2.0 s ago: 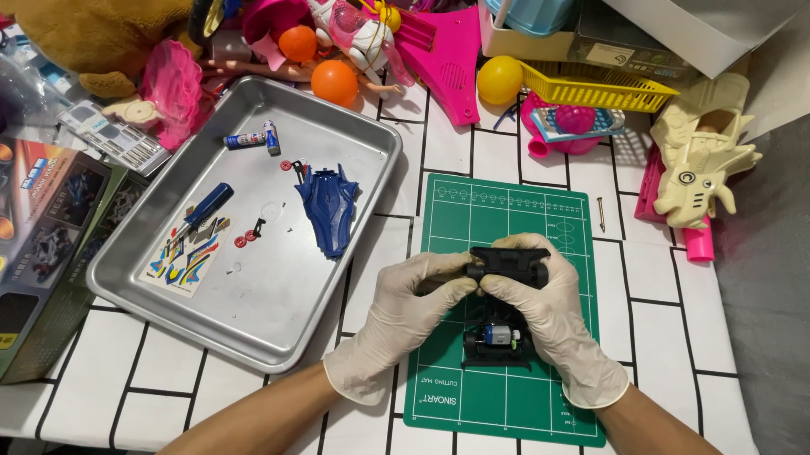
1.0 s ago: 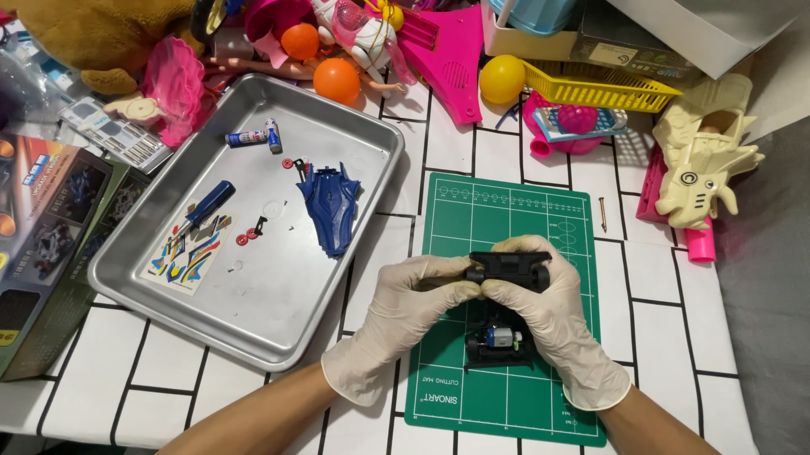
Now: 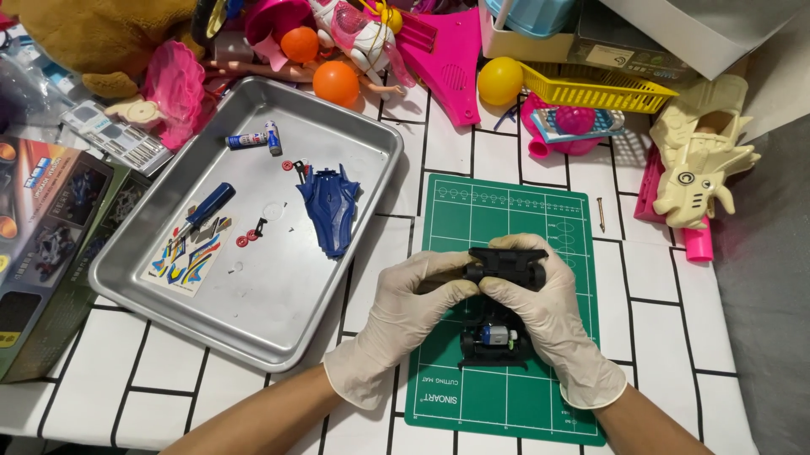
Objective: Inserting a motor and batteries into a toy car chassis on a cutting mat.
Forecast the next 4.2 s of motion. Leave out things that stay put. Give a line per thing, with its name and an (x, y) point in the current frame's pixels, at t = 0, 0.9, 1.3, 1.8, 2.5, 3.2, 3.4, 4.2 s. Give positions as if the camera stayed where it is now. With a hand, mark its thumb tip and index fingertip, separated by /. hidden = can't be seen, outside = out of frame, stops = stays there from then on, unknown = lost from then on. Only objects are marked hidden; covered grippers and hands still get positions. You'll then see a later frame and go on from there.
left hand: (480, 286)/(468, 257) (473, 287)/(465, 264) (476, 292)/(465, 268) (480, 282)/(471, 254) (475, 289)/(468, 269) (478, 297)/(468, 278) (479, 300)/(471, 280) (488, 298)/(474, 264)

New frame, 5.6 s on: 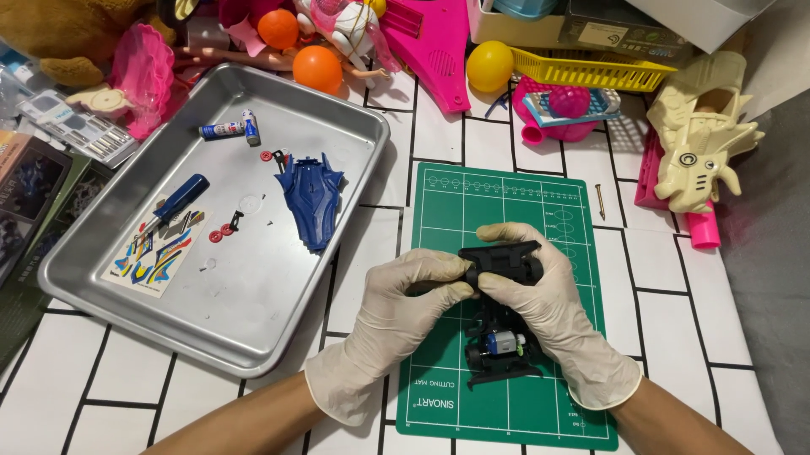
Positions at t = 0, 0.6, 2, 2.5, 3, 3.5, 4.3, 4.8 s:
black toy car chassis with motor: (501, 312) (502, 310) (473, 285) (483, 299) (481, 294) (482, 283) stops
left hand: (471, 291)/(465, 275) (481, 282)/(470, 258) (472, 277)/(458, 223) (486, 285)/(472, 232) (486, 284)/(468, 228) (469, 284)/(451, 221) (375, 208)/(372, 158) (229, 129)/(242, 104)
right hand: (478, 279)/(484, 236) (479, 273)/(490, 220) (498, 254)/(507, 204) (485, 271)/(500, 204) (485, 267)/(501, 206) (501, 252)/(513, 199) (505, 251)/(504, 210) (502, 249)/(506, 219)

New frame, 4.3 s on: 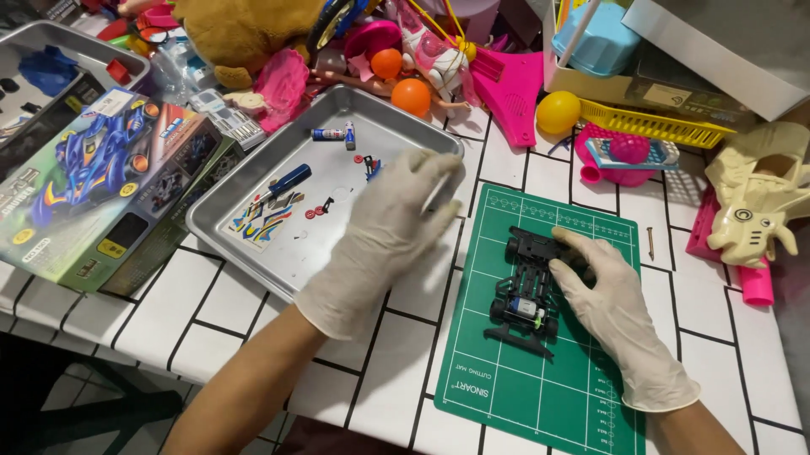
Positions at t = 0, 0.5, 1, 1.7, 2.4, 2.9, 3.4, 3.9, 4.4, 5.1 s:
blue and white AA battery: (349, 135) (349, 135) (347, 136) (399, 157) (545, 287) (585, 249) (575, 250) (567, 261) (558, 270) (542, 280)
left hand: (453, 204)/(459, 163) (336, 135)/(349, 118) (340, 139)/(358, 134) (405, 174)/(419, 139) (543, 292)/(558, 269) (498, 253)/(525, 257) (519, 334)/(526, 283) (524, 340)/(537, 285) (520, 333)/(538, 291) (522, 328)/(526, 280)
right hand: (554, 267)/(558, 231) (552, 265)/(559, 241) (554, 263)/(562, 242) (576, 256)/(589, 219) (540, 288)/(547, 271) (579, 255)/(581, 221) (570, 263)/(573, 229) (572, 266)/(564, 249) (580, 264)/(556, 253) (566, 282)/(532, 273)

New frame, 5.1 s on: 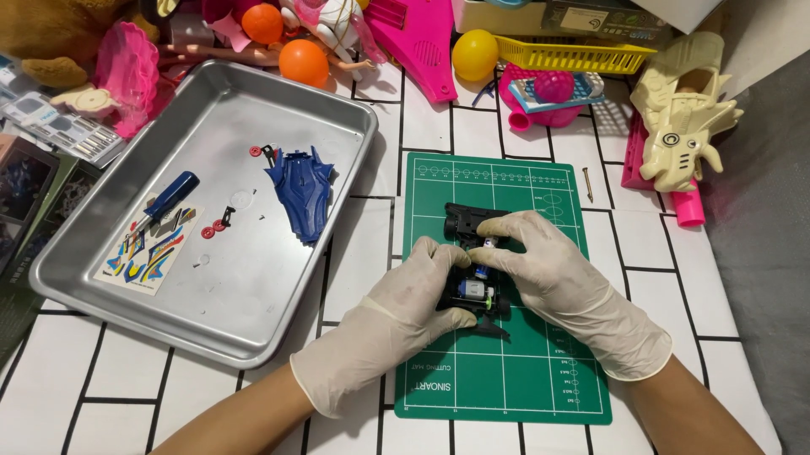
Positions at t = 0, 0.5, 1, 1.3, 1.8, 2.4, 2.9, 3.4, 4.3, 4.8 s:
black toy car chassis with motor: (475, 268) (474, 271) (473, 273) (470, 271) (469, 272) (471, 272) (472, 282) stops
blue and white AA battery: (485, 257) (480, 269) (479, 272) (479, 259) (479, 260) (481, 261) (483, 278) (482, 278) (481, 279) (481, 266)
blue and white AA battery: hidden hidden hidden hidden hidden hidden (426, 261) (469, 272) hidden hidden
left hand: (471, 316)/(467, 262) (475, 317)/(465, 253) (477, 320)/(464, 258) (471, 320)/(462, 257) (473, 320)/(463, 258) (484, 327)/(464, 255) (412, 202)/(451, 198) (452, 251)/(468, 204) (458, 277)/(457, 217) (458, 287)/(451, 216)
right hand: (511, 251)/(474, 251) (509, 251)/(472, 253) (505, 257)/(467, 261) (521, 245)/(481, 231) (507, 254)/(483, 239) (516, 254)/(482, 235) (460, 285)/(465, 250) (444, 294)/(469, 237) (477, 255)/(478, 219) (468, 256)/(467, 226)

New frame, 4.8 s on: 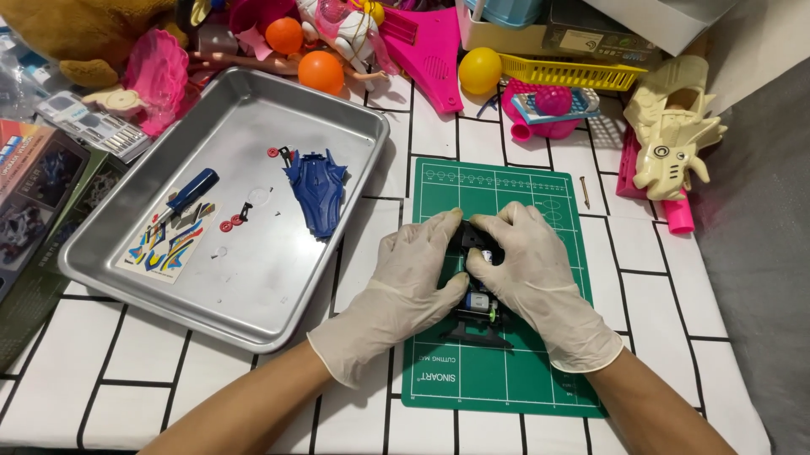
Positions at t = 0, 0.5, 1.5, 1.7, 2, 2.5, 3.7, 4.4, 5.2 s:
blue and white AA battery: hidden hidden (534, 232) (530, 230) (515, 247) (499, 266) hidden (471, 276) (471, 275)
right hand: (473, 253)/(473, 225) (475, 259)/(470, 229) (524, 247)/(499, 216) (518, 244)/(501, 212) (509, 256)/(499, 232) (494, 272)/(488, 260) (485, 287)/(467, 285) (488, 287)/(469, 288) (481, 291)/(470, 288)

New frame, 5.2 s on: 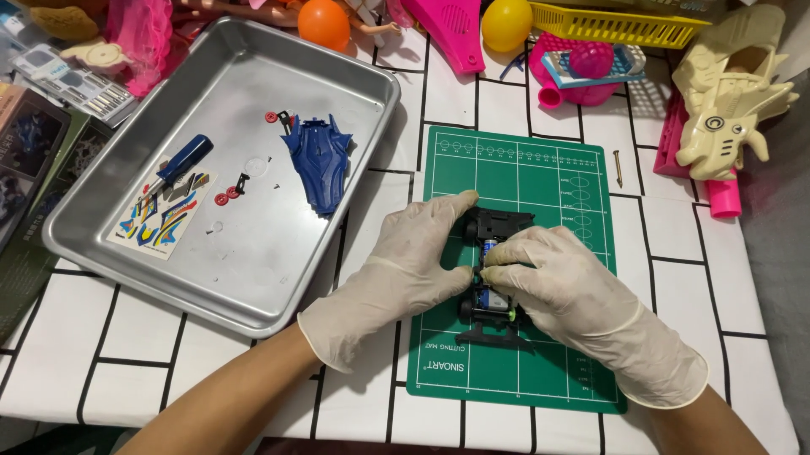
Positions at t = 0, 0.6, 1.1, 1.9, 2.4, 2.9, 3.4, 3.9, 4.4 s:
black toy car chassis with motor: (494, 277) (497, 280) (500, 284) (502, 271) (500, 271) (501, 275) (500, 269) (482, 241) (493, 250)
blue and white AA battery: (508, 268) (508, 268) (513, 275) (522, 264) (517, 265) (517, 269) (515, 262) (494, 230) (506, 246)
blue and white AA battery: (486, 262) (488, 265) (493, 269) (495, 258) (493, 262) (493, 264) (492, 257) (472, 230) (485, 245)
left hand: (462, 271)/(474, 195) (491, 282)/(476, 197) (494, 290)/(464, 187) (523, 285)/(511, 227) (521, 286)/(504, 273) (522, 290)/(510, 274) (521, 284)/(504, 269) (503, 247)/(492, 222) (513, 266)/(497, 235)
right hand: (497, 279)/(484, 276) (539, 230)/(532, 190) (539, 220)/(525, 224) (558, 210)/(538, 208) (525, 236)/(521, 216) (525, 238)/(519, 217) (525, 237)/(519, 210) (475, 293)/(485, 202) (460, 291)/(480, 205)

